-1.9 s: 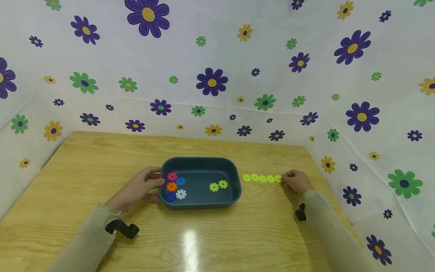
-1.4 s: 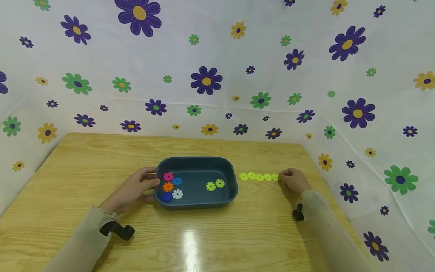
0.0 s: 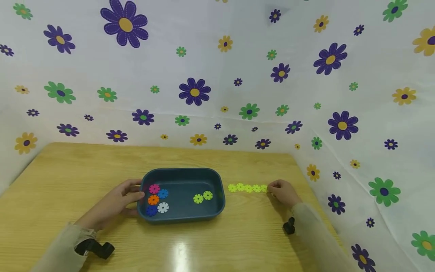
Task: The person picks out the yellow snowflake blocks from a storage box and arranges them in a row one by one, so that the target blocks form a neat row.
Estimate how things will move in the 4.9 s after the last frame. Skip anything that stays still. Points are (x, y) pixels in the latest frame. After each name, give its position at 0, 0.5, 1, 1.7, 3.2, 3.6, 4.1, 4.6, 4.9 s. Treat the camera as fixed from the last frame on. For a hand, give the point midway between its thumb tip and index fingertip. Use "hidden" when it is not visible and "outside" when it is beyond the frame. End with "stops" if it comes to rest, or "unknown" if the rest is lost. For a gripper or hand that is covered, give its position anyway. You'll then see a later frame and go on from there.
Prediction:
yellow snowflake block: (198, 199) (198, 199) (198, 199) (199, 198) (204, 187) (242, 181) (273, 187) stops
right hand: (268, 186) (267, 178) (216, 183) (200, 190) (207, 183) (243, 177) (271, 182) stops

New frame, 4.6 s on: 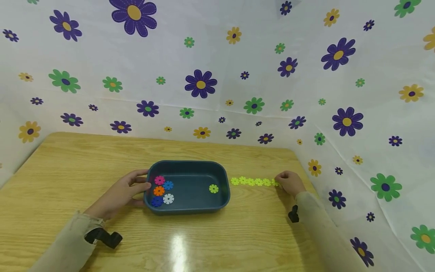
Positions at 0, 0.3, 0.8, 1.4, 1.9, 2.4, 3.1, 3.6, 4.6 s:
yellow snowflake block: (213, 189) (213, 189) (213, 189) (213, 189) (213, 189) (213, 189) (204, 191) (201, 190) (195, 189)
right hand: (275, 178) (275, 178) (276, 178) (257, 171) (229, 176) (208, 181) (200, 183) (200, 187) (197, 184)

